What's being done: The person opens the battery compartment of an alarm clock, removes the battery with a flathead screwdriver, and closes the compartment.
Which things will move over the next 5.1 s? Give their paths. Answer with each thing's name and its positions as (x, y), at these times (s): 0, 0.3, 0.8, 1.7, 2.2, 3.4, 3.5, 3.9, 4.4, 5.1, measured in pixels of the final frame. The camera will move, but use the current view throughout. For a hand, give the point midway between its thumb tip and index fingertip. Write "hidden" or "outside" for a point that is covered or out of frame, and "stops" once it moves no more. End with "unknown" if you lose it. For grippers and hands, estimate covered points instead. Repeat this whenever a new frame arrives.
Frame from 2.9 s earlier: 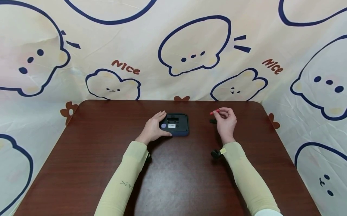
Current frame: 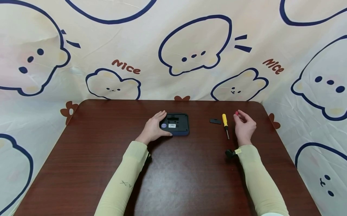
red battery: (237, 113) (237, 115) (237, 116) (235, 118) (233, 120) (232, 120) hidden hidden hidden hidden
right hand: (233, 111) (233, 113) (232, 114) (231, 117) (229, 118) (229, 118) (230, 118) (230, 116) (226, 114) (219, 113)

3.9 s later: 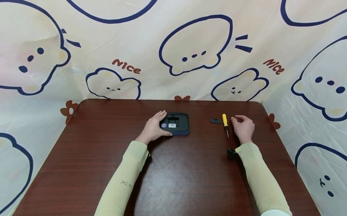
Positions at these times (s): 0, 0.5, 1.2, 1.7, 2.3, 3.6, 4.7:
right hand: (230, 116) (227, 114) (219, 113) (216, 115) (211, 117) (211, 120) (209, 119)

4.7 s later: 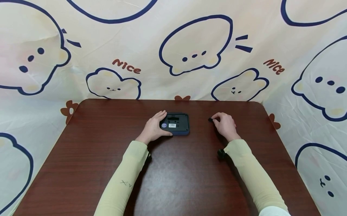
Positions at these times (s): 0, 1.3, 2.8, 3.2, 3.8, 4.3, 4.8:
black battery cover: (211, 119) (199, 115) (174, 114) (171, 115) stops
right hand: (209, 119) (196, 114) (175, 113) (171, 114) (168, 115) stops

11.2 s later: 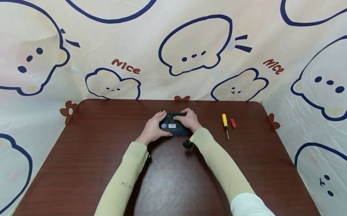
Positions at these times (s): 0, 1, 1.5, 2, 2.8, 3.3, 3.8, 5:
blue alarm clock: (173, 125) (174, 125) (174, 124) (175, 125) (174, 125) (173, 124) (173, 125) (175, 111)
black battery cover: (172, 118) (172, 118) (172, 118) (173, 118) (173, 118) (173, 118) (173, 118) (174, 109)
left hand: (166, 123) (166, 123) (166, 123) (166, 123) (160, 119) (158, 122) (158, 123) (155, 111)
right hand: (175, 115) (175, 115) (174, 115) (180, 115) (184, 120) (184, 122) (183, 122) (185, 108)

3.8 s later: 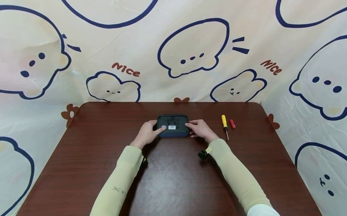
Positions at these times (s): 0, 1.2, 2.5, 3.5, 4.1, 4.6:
blue alarm clock: (173, 126) (174, 112) (172, 114) (170, 119) stops
black battery cover: (172, 120) (174, 110) hidden hidden hidden hidden
left hand: (157, 124) (155, 112) (153, 110) (152, 115) stops
right hand: (183, 123) (185, 109) (183, 113) (181, 116) stops

